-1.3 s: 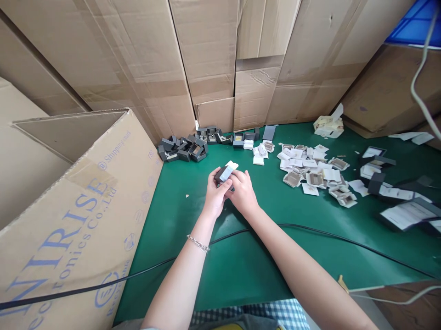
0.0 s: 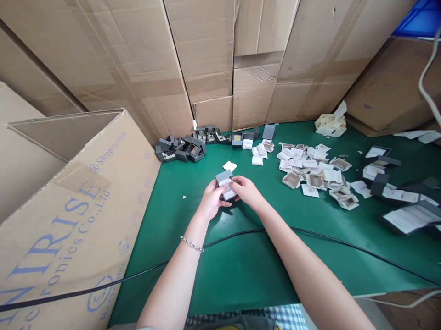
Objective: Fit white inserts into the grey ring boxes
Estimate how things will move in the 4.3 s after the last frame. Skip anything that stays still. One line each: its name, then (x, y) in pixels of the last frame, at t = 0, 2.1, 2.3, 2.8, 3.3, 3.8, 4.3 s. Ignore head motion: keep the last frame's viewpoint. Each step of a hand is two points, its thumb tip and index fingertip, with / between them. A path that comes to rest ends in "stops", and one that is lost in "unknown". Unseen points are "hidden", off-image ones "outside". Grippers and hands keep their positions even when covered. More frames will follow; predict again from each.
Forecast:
grey ring box: (226, 185) (372, 216) (409, 223) (405, 222) stops
left hand: (227, 185)/(227, 178) (235, 195)/(235, 189) (232, 193)/(235, 189) (229, 186)/(228, 198) (234, 187)/(233, 197) (230, 192)/(234, 193) (225, 174)/(206, 164)
right hand: (230, 185)/(228, 184) (362, 213)/(373, 217) (389, 218)/(403, 217) unknown

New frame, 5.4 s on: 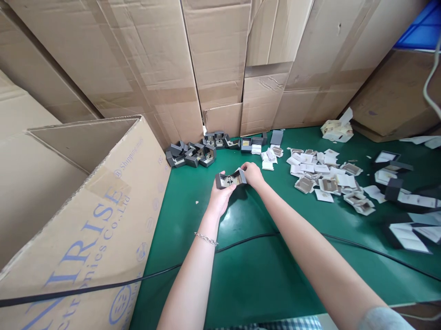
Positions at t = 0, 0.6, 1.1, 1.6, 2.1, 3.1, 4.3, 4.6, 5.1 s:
grey ring box: (231, 180) (244, 184) (237, 180) (237, 178) (239, 179) (238, 178) (240, 182) stops
white insert: hidden (263, 168) (238, 181) (237, 181) (235, 182) (235, 181) (240, 183) stops
left hand: (235, 184)/(224, 173) (247, 186)/(236, 174) (233, 179)/(228, 176) (226, 178)/(218, 172) (230, 178)/(228, 179) (228, 178)/(226, 175) (240, 182)/(239, 179) (242, 186)/(241, 179) (241, 188)/(241, 180)
right hand: (240, 172)/(240, 171) (266, 167)/(265, 166) (244, 184)/(238, 184) (241, 187)/(235, 186) (239, 188)/(231, 186) (237, 192)/(228, 184) (244, 182)/(242, 182) (244, 185)/(243, 184) (244, 187)/(242, 184)

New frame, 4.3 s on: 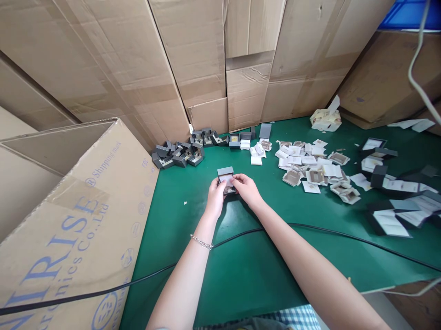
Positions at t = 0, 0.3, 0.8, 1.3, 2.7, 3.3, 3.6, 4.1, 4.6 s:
left hand: (227, 180)/(226, 177) (229, 184)/(228, 176) (229, 186)/(228, 177) (233, 189)/(232, 181) (229, 184)/(224, 177) (230, 186)/(226, 177) (229, 185)/(226, 178) (231, 185)/(226, 178) (227, 183)/(223, 177)

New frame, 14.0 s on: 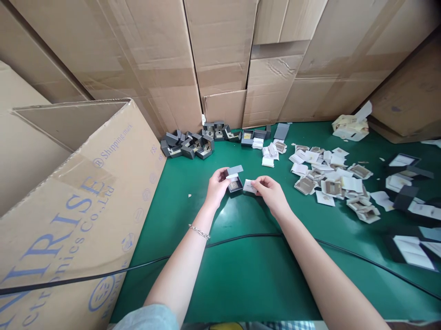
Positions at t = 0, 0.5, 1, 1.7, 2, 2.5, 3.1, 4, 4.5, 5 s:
grey ring box: (234, 179) (225, 172) (225, 179) (236, 179) (238, 179) (240, 181) (243, 186) (237, 183) (236, 173) (236, 173)
white insert: (233, 177) (224, 170) (229, 177) hidden hidden hidden hidden hidden (234, 169) (234, 169)
white insert: (250, 186) (251, 179) (245, 183) (245, 183) (244, 184) (243, 187) (243, 185) (234, 184) (233, 175) hidden
white tray-shaped insert: (305, 185) (305, 185) (305, 185) (305, 185) (305, 185) (305, 185) (305, 185) (304, 184) (303, 183) (244, 182)
left hand: (232, 179)/(228, 168) (225, 173)/(220, 166) (225, 172)/(225, 171) (234, 176)/(230, 169) (237, 176)/(232, 169) (238, 179)/(236, 171) (240, 181)/(235, 169) (230, 176)/(226, 172) (219, 175)/(215, 164) (238, 186)/(238, 180)
right hand: (251, 180)/(256, 184) (251, 182)/(254, 180) (249, 182)/(248, 185) (251, 179)/(252, 184) (251, 180)/(253, 188) (247, 183)/(251, 183) (245, 188)/(245, 182) (288, 179)/(294, 167) (299, 185)/(304, 182) (253, 183)/(247, 181)

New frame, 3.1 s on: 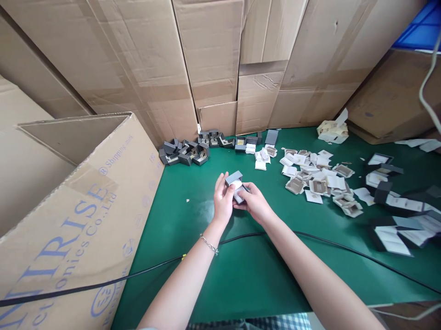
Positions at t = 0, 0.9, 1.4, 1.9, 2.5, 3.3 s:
grey ring box: (236, 187) (231, 186) (230, 176) stops
white insert: (237, 187) (229, 187) (228, 179) hidden hidden hidden
white tray-shaped insert: (296, 185) (293, 184) (292, 184) (237, 184) (240, 187) (234, 188)
left hand: (234, 184)/(230, 173) (225, 180)/(221, 176) (215, 179)/(211, 170) (233, 188)/(232, 183) (241, 193)/(236, 193) (230, 184)/(234, 182)
right hand: (239, 190)/(239, 185) (278, 180)/(284, 169) (289, 186)/(294, 183) (246, 185)/(241, 184) (242, 187)/(236, 185) (237, 196)/(236, 177)

